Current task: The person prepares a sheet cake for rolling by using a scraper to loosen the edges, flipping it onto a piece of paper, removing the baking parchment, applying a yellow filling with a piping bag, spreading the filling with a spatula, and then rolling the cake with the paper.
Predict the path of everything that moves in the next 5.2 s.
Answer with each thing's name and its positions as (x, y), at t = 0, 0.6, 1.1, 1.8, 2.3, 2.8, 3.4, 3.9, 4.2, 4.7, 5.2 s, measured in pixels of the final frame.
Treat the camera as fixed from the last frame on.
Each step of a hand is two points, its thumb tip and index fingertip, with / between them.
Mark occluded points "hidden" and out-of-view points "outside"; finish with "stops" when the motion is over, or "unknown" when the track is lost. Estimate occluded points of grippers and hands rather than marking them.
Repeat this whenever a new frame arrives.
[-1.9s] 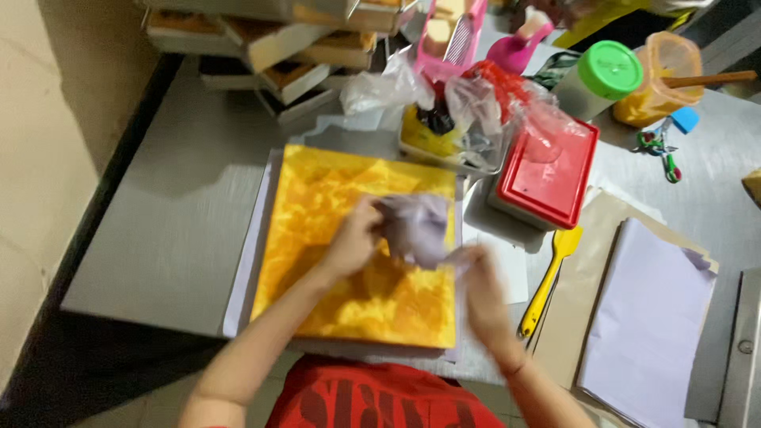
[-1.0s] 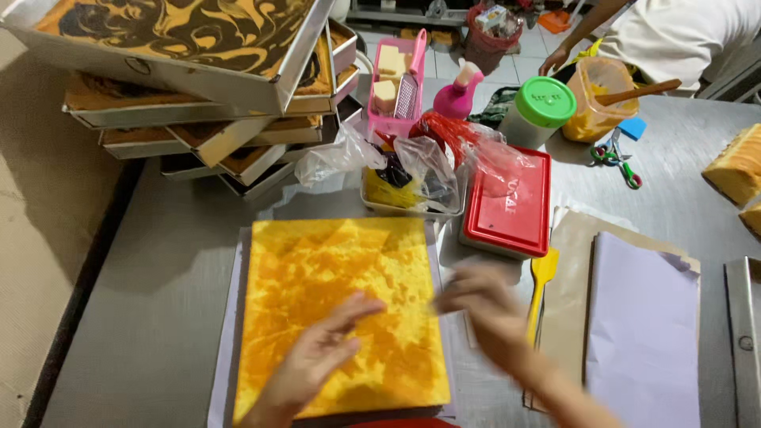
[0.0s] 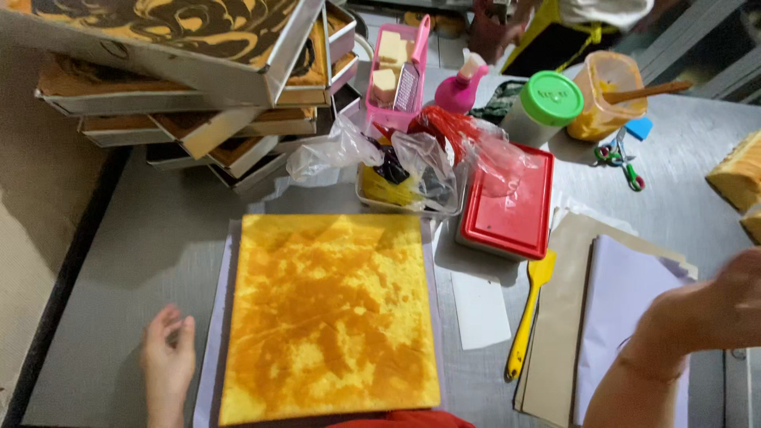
square yellow sheet cake: (332, 315) (336, 304) (319, 325) (317, 313) (317, 313) (317, 313) (317, 315) (325, 309) (323, 312) (331, 309) (307, 299)
lavender paper cake liner: (226, 315) (234, 297) (281, 213) (293, 214) (293, 214) (293, 214) (292, 216) (307, 208) (306, 210) (315, 205) (300, 198)
left hand: (189, 326)/(173, 312) (229, 311)/(227, 313) (248, 236)/(244, 240) (424, 204)/(420, 175) (263, 269)/(256, 248) (188, 396)/(193, 381) (218, 335)/(218, 320) (231, 303)/(239, 299) (238, 294)/(236, 289) (221, 217)/(229, 210) (213, 205)/(220, 200)
right hand: outside/(751, 273) (437, 289)/(441, 287) (407, 395)/(394, 393) (443, 407)/(427, 402) (430, 235)/(434, 217) (455, 229)/(456, 218) (432, 312)/(423, 304) (436, 306)/(428, 300) (430, 301)/(419, 301) (459, 355)/(458, 348) (409, 411)/(411, 388)

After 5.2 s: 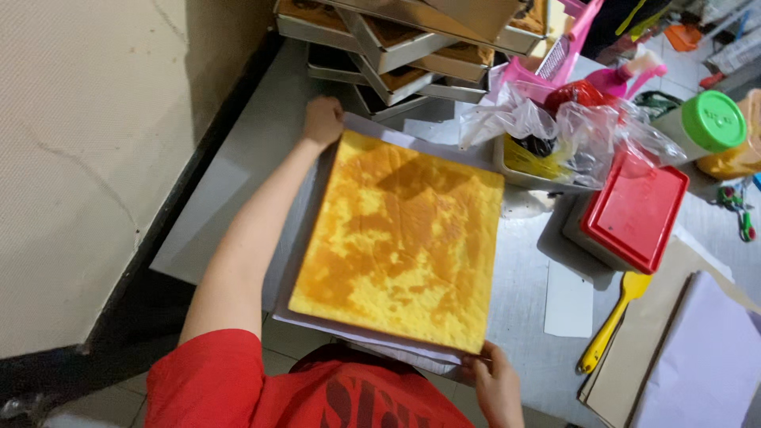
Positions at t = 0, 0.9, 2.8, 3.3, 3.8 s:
square yellow sheet cake: (402, 238) (369, 230) stops
lavender paper cake liner: (416, 141) (392, 133) stops
piping bag of yellow filling: (530, 160) (530, 160) (446, 133) (416, 152) (385, 148)
left hand: (341, 122)/(348, 120) (316, 156)/(309, 131) unknown
right hand: (473, 366)/(474, 348) (572, 169)/(558, 152) (373, 192)/(417, 158) (389, 195)/(431, 197) (375, 194)/(418, 188)

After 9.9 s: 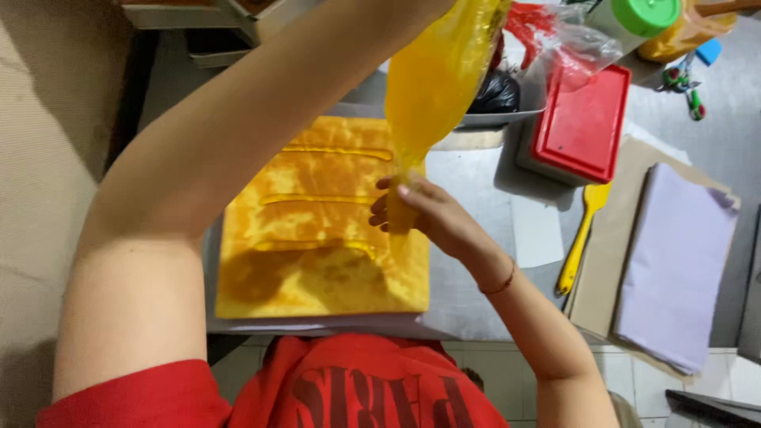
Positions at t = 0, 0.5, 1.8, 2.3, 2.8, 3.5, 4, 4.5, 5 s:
piping bag of yellow filling: (434, 89) (516, 70) stops
dark green cloth: hidden outside hidden hidden (562, 157) (564, 232) (611, 142) (563, 3) hidden
right hand: (403, 194)/(382, 189) (574, 84)/(506, 104) outside unknown

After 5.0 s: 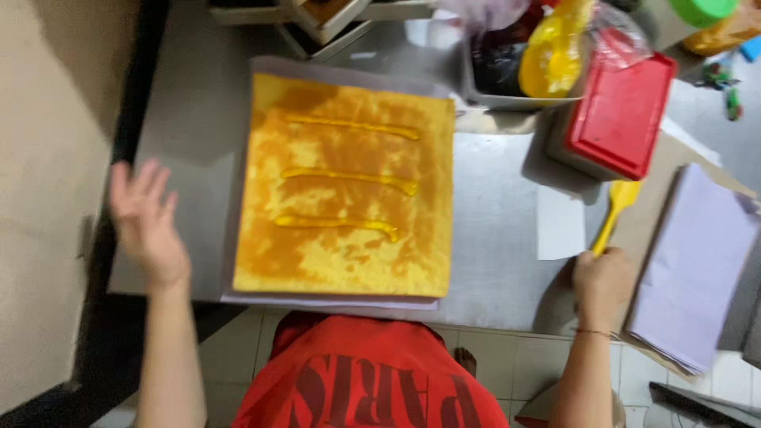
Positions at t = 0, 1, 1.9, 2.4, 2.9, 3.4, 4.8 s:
yellow spatula: (611, 220) (350, 153) (301, 123) (322, 131) (274, 264) (329, 181) (305, 177)
left hand: (135, 218)/(123, 179) (207, 297)/(167, 234) (196, 288)/(152, 239) (201, 288)/(156, 240) (198, 289)/(152, 241) (197, 287)/(152, 242) (271, 302)/(281, 307)
right hand: (594, 259)/(602, 265) (400, 231)/(410, 193) (374, 137)/(362, 135) (398, 166)/(387, 157) (372, 259)/(356, 260) (410, 199)/(397, 188) (381, 191)/(365, 173)

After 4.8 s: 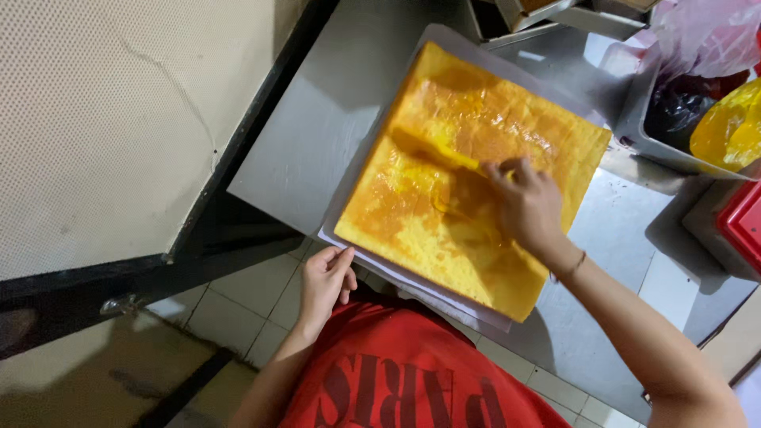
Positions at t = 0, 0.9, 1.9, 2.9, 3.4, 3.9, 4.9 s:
yellow spatula: (454, 156) (537, 115) (551, 150) (550, 210) (573, 206) (574, 172) (597, 192)
left hand: (351, 257)/(357, 266) (371, 267)/(373, 283) (370, 267)/(376, 275) (392, 277)/(384, 296) (396, 280)/(396, 294) (397, 281)/(394, 295) (396, 282)/(381, 300)
right hand: (495, 195)/(488, 172) (576, 157)/(561, 141) (584, 205)/(577, 206) (584, 269)/(581, 280) (632, 241)/(613, 229) (619, 216)/(607, 203) (633, 243)/(626, 229)

